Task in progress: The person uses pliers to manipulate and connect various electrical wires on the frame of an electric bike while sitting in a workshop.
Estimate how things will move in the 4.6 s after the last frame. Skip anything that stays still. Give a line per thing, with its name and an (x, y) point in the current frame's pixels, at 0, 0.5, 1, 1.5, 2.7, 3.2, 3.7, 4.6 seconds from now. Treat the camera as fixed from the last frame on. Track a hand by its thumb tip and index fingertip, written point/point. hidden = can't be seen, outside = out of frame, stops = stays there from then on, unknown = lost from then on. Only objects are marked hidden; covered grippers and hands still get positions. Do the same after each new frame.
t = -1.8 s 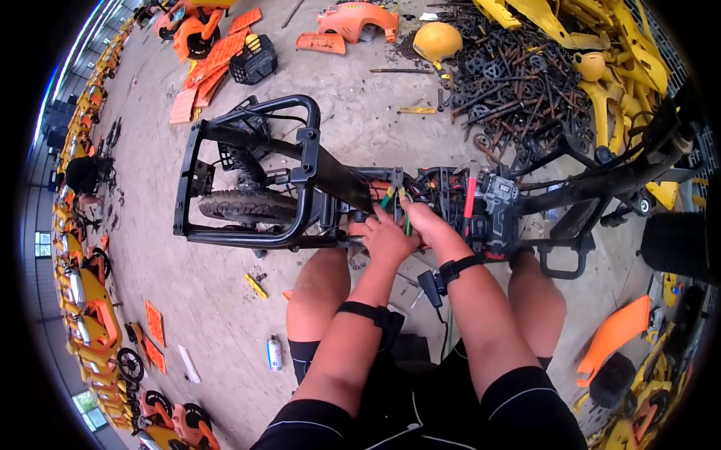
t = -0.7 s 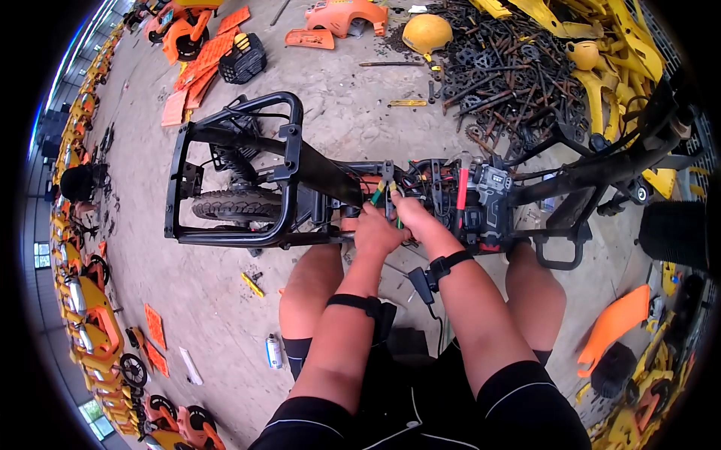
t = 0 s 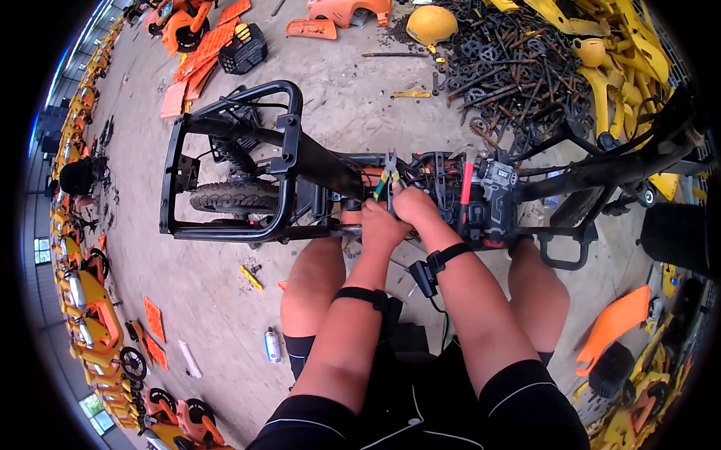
green and yellow handled pliers: (391, 177) (390, 177) (394, 177) (397, 177) (411, 173) stops
left hand: (409, 220)/(370, 202) (402, 214)/(376, 192) (398, 222)/(395, 211) (341, 220)/(340, 198) (399, 223)/(400, 199) (402, 222)/(404, 197) (406, 218)/(409, 193) (399, 224)/(406, 198)
right hand: (396, 183)/(404, 201) (377, 191)/(408, 186) (371, 204)/(417, 193) (390, 201)/(418, 191) (408, 191)/(420, 163) (404, 195)/(417, 167) (404, 196)/(412, 165) (412, 198)/(422, 165)

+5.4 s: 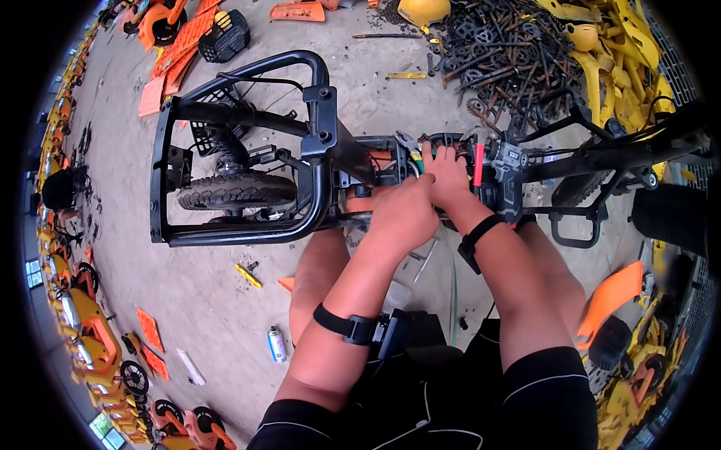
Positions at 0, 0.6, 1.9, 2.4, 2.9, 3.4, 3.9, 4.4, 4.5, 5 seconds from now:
green and yellow handled pliers: (418, 156) (425, 149) (410, 165) (403, 161) (405, 161) (400, 161) (402, 159) (403, 159) (404, 160) (416, 160)
left hand: (421, 206)/(427, 182) (416, 211)/(427, 186) (410, 214)/(392, 195) (400, 209)/(384, 191) (408, 192)/(393, 191) (393, 173)/(389, 187) (397, 171)/(397, 188) (398, 192)/(387, 197) (403, 198)/(394, 201) (430, 200)/(414, 198)
right hand: (430, 179)/(430, 144) (445, 159)/(429, 133) (421, 195)/(407, 170) (411, 177)/(413, 167) (412, 171)/(419, 167) (408, 169)/(415, 163) (406, 167)/(416, 170) (411, 168)/(420, 166) (411, 170)/(420, 165) (425, 165)/(429, 152)

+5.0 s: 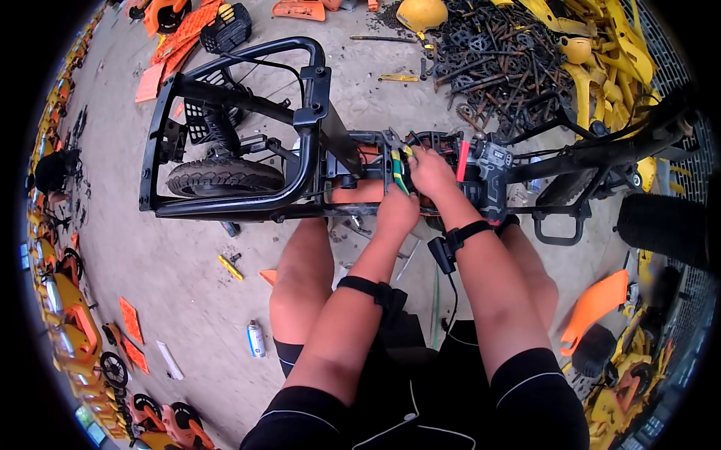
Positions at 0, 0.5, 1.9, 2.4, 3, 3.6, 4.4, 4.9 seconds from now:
left hand: (413, 195)/(397, 193) (406, 208)/(405, 202) (401, 192)/(406, 176) (409, 186)/(409, 169) (406, 184)/(410, 164) (406, 187)/(412, 166) (408, 190)/(421, 171) (409, 197)/(414, 174)
right hand: (410, 161)/(414, 149) (387, 184)/(411, 146) (411, 171)/(422, 147) (408, 167)/(415, 137) (399, 169)/(412, 140) (397, 170)/(408, 141) (400, 178)/(401, 138) (412, 168)/(408, 139)

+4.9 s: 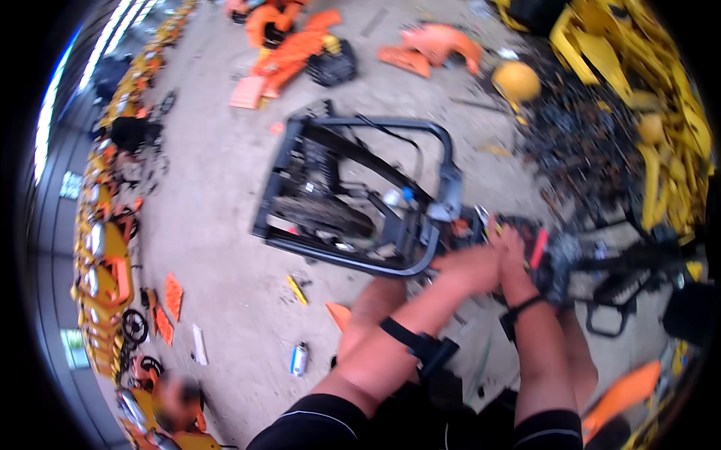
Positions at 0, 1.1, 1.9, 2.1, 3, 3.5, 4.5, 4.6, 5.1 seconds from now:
green and yellow handled pliers: (492, 226) (528, 278) (523, 291) (523, 287) (529, 278) (521, 288) (508, 296) (505, 297) (511, 293)
black electric bike frame: (467, 240) (467, 240) (467, 240) (467, 240) (467, 240) (467, 240) (461, 240) (461, 243) (518, 287)
left hand: (487, 276)/(495, 257) (493, 257)/(493, 245) (502, 252)/(522, 219) (502, 256)/(521, 224) (494, 253)/(501, 203) (489, 265)/(494, 234) (484, 281)/(488, 258) (482, 283)/(487, 259) (512, 286)/(528, 269)
right hand: (491, 246)/(493, 218) (523, 291)/(518, 269) (517, 298)/(513, 284) (516, 295)/(514, 280) (524, 283)/(519, 272) (516, 296)/(511, 285) (506, 304)/(499, 297) (506, 308)/(498, 302) (509, 310)/(507, 302)

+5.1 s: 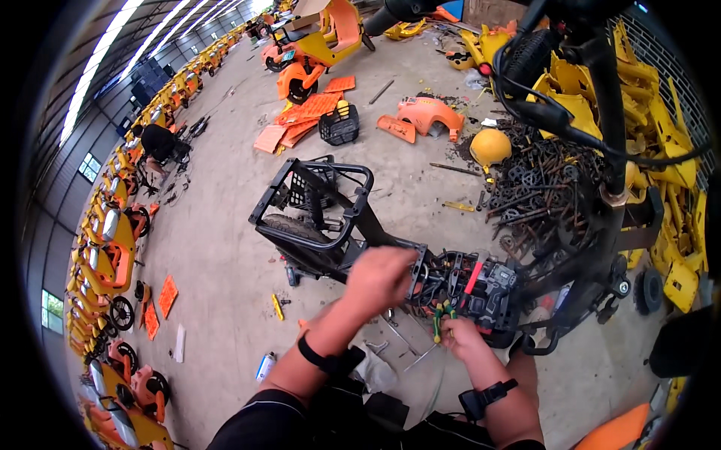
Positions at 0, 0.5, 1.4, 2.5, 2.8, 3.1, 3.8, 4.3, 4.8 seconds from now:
green and yellow handled pliers: (444, 312) (433, 304) (420, 305) (477, 262) (492, 285) (492, 288) (488, 285) (425, 308) (406, 310)
left hand: (405, 271)/(413, 254) (340, 209)/(338, 202) (339, 207)/(339, 203) (321, 211)/(320, 212) (322, 211)/(322, 207) (321, 211)/(322, 208) (327, 276)/(332, 268) (418, 328)/(419, 333) (397, 319)/(390, 327)
right hand: (442, 326)/(441, 320) (429, 319)/(427, 311) (418, 317)/(410, 310) (447, 298)/(460, 272) (492, 282)/(486, 272) (481, 291)/(482, 284) (483, 300)/(478, 280) (423, 336)/(416, 320) (405, 339)/(403, 328)

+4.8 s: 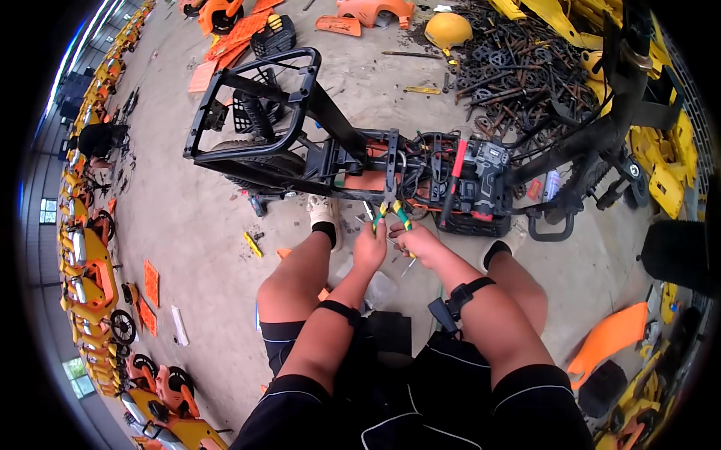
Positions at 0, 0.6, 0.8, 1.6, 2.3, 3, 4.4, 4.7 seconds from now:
left hand: (382, 220)/(376, 231) (378, 225)/(370, 234) (381, 225)/(373, 233) (381, 233)/(371, 230) (394, 237)/(381, 229) (399, 234)/(387, 229) (386, 252)/(358, 230) (385, 255)/(357, 232)
right hand: (397, 242)/(391, 230) (389, 239)/(388, 238) (387, 236)/(386, 239) (371, 224)/(393, 224) (375, 224)/(399, 226) (378, 224)/(403, 223) (368, 216)/(367, 228) (368, 219)/(367, 228)

